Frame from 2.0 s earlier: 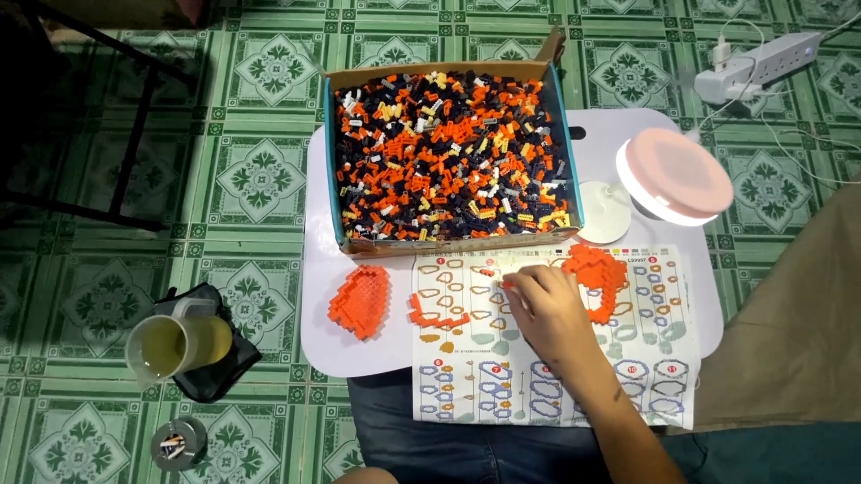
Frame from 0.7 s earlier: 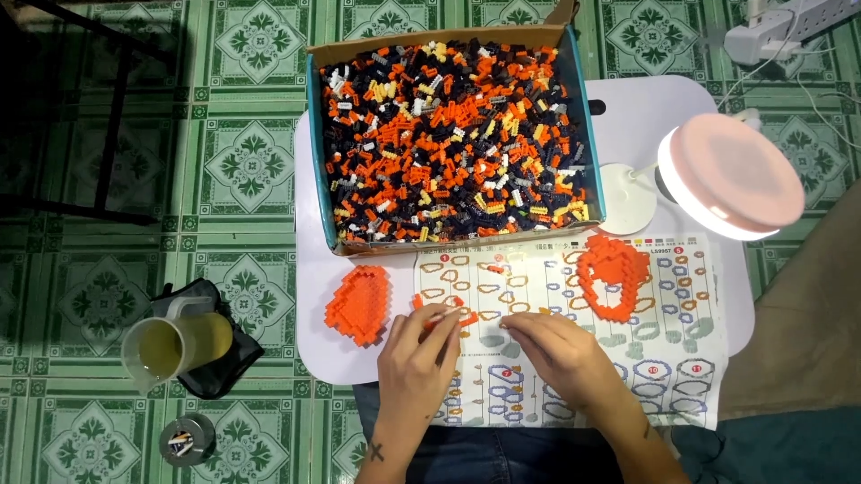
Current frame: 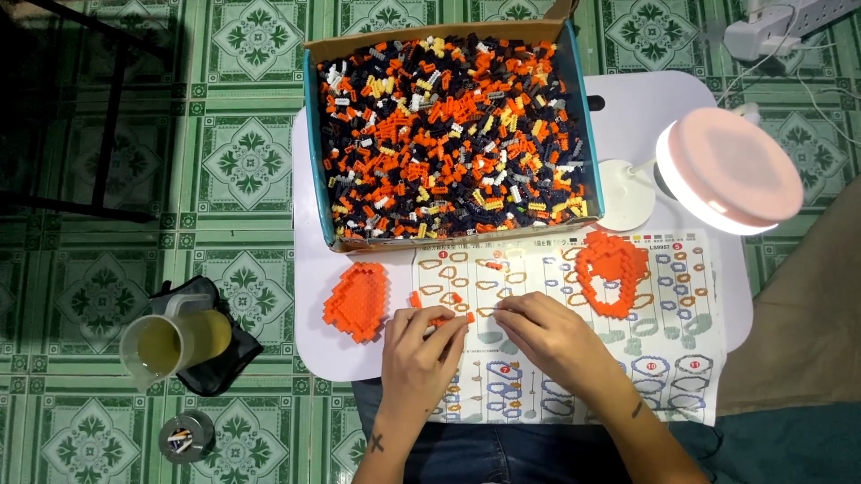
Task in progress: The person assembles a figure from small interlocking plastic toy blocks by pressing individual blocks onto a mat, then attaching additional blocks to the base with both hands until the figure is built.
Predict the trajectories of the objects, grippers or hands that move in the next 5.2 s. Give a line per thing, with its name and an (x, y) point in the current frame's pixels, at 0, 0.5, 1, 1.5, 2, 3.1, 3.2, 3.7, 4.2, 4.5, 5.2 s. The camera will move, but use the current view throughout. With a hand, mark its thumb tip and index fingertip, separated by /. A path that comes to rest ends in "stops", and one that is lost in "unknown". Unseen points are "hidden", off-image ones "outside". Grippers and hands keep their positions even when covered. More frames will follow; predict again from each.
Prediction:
curved orange block strip: (440, 320) (439, 319) (438, 320) (438, 321) (439, 321) (439, 320) (439, 320) (446, 330) (439, 330) (428, 336) (431, 341)
small orange block: hidden (471, 312) (473, 312) (473, 312) (473, 312) (474, 314) (483, 312) (481, 327) (483, 327) (478, 323) (470, 330)
left hand: (461, 330)/(463, 317) (462, 329)/(462, 317) (462, 329)/(462, 316) (462, 329)/(462, 315) (462, 329)/(463, 316) (461, 330)/(461, 308) (464, 330)/(463, 312) (470, 347)/(471, 324) (462, 349)/(444, 331) (461, 347)/(454, 331) (465, 351)/(457, 335)
right hand: (505, 329)/(497, 316) (485, 326)/(477, 315) (486, 324)/(477, 314) (484, 325)/(478, 311) (482, 325)/(478, 316) (486, 328)/(478, 312) (487, 328)/(479, 310) (484, 344)/(479, 323) (482, 344)/(480, 321) (484, 339)/(474, 318) (479, 344)/(467, 324)

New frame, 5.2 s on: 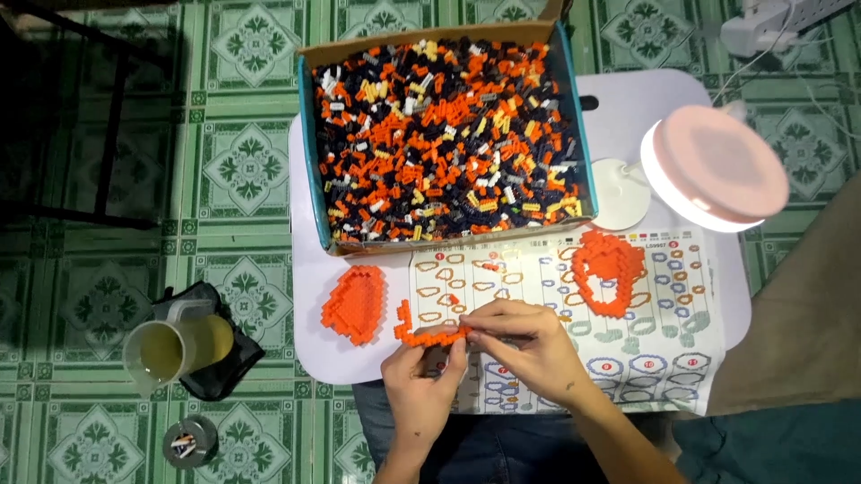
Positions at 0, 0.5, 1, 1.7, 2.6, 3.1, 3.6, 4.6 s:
curved orange block strip: (428, 339) (432, 348) (427, 348) (427, 340) (426, 356) (410, 356) (415, 353) (441, 322)
small orange block: (452, 300) (452, 300) (452, 300) (452, 300) (452, 300) (458, 295) (456, 298) (488, 297)
left hand: (462, 349)/(453, 333) (465, 355)/(456, 340) (460, 355)/(454, 340) (460, 355)/(447, 333) (457, 358)/(444, 343) (442, 353)/(429, 342) (447, 352)/(435, 341) (451, 339)/(416, 297)
right hand: (475, 342)/(462, 322) (478, 350)/(464, 331) (472, 348)/(461, 334) (474, 344)/(464, 329) (474, 337)/(462, 318) (469, 310)/(465, 294) (464, 308)/(458, 297) (499, 315)/(490, 298)

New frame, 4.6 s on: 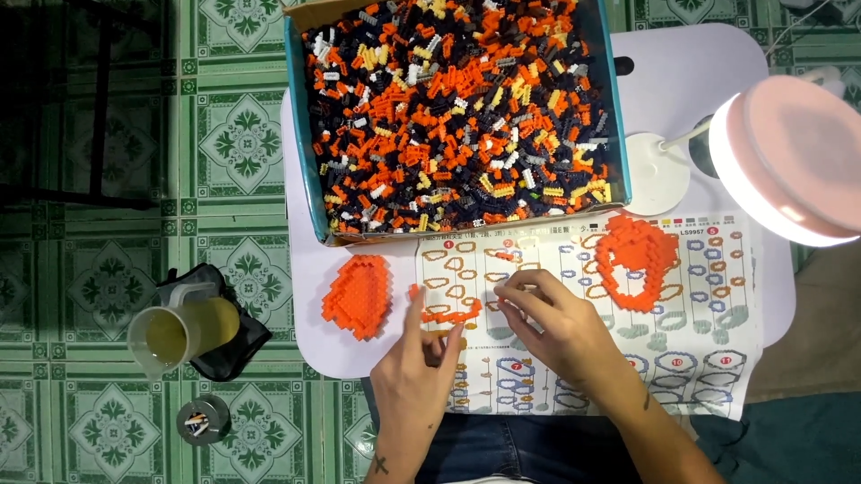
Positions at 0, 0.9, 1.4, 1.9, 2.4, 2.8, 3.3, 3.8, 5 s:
curved orange block strip: (445, 316) (448, 314) (447, 314) (447, 315) (446, 314) (445, 315) (448, 315) (448, 315) (451, 290)
small orange block: (496, 292) (481, 302) (480, 302) (480, 302) (479, 303) (479, 304) hidden hidden hidden
left hand: (456, 333)/(417, 291) (476, 327)/(474, 309) (476, 324)/(473, 309) (475, 325)/(473, 308) (473, 326)/(471, 309) (475, 324)/(470, 309) (474, 333)/(470, 314) (473, 332)/(468, 314) (485, 328)/(482, 316)
right hand: (507, 311)/(498, 293) (500, 316)/(492, 306) (500, 317)/(489, 304) (500, 318)/(488, 306) (501, 318)/(487, 302) (507, 313)/(495, 303) (504, 324)/(498, 319) (494, 322)/(492, 315) (532, 311)/(514, 286)

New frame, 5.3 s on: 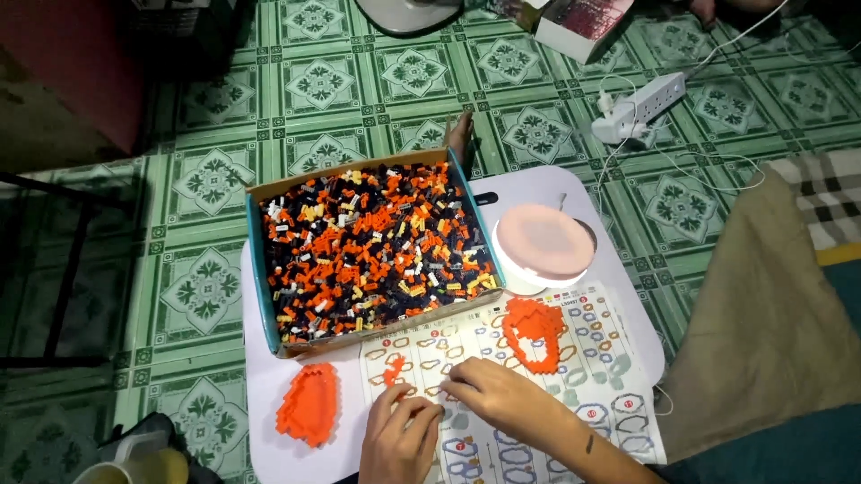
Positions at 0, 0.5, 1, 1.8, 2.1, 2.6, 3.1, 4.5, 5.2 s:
curved orange block strip: (397, 383) (415, 366) stops
left hand: (436, 423)/(440, 410) (432, 415)/(435, 402) (437, 408)/(435, 395) stops

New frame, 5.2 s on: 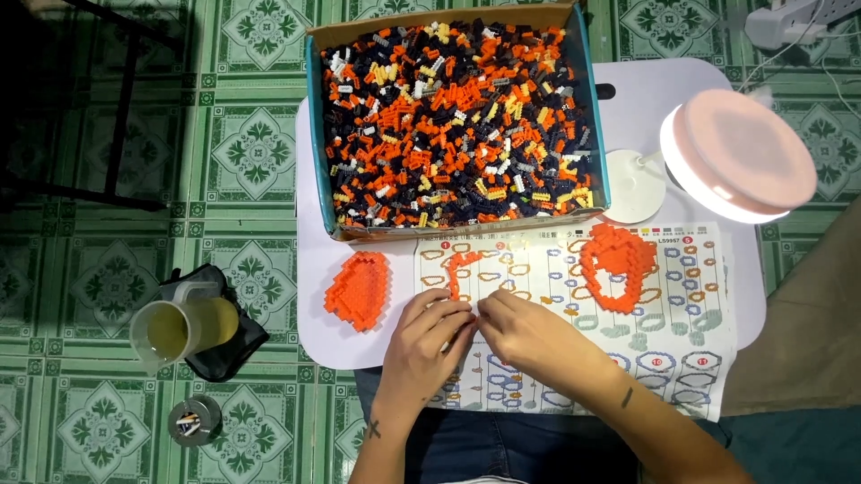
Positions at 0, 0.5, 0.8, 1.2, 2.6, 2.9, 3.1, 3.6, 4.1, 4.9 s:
curved orange block strip: (455, 286) (445, 294) (443, 295) (451, 310) (450, 312) (459, 295) (451, 291) (450, 289) (457, 303) (470, 308)
small orange block: hidden hidden hidden hidden hidden hidden (554, 284) (719, 165) (524, 301) (498, 292)
left hand: (469, 330)/(470, 315) (466, 335)/(468, 316) (468, 338)/(468, 318) (490, 354)/(486, 320) (486, 376)/(506, 375) (461, 312)/(469, 289) (453, 307)/(461, 283) (451, 305)/(458, 284) (459, 318)/(466, 291) (474, 321)/(476, 299)
right hand: (500, 329)/(483, 316) (498, 330)/(484, 315) (499, 335)/(481, 314) (499, 249)/(491, 233) (516, 215)/(518, 205) (543, 278)/(525, 260) (557, 292)/(546, 278) (716, 181)/(735, 136) (527, 306)/(523, 295) (504, 302)/(500, 290)

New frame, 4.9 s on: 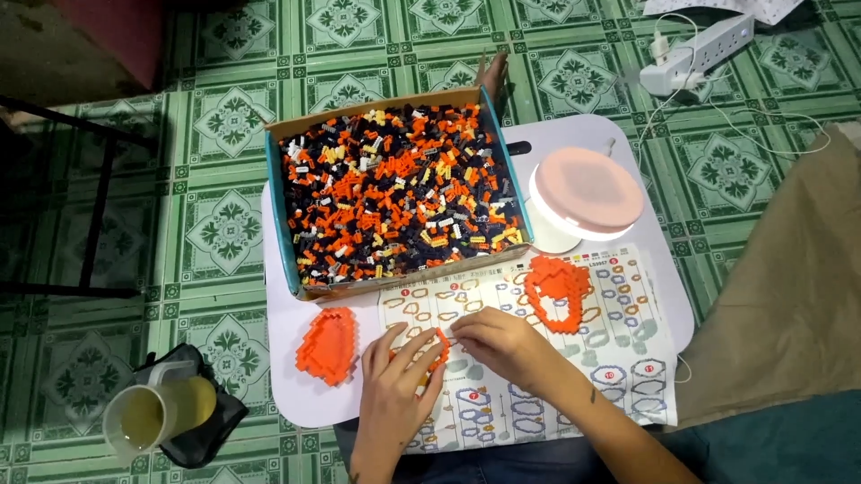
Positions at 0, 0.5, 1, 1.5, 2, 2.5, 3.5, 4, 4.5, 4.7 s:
small orange block: (458, 339) (444, 335) stops

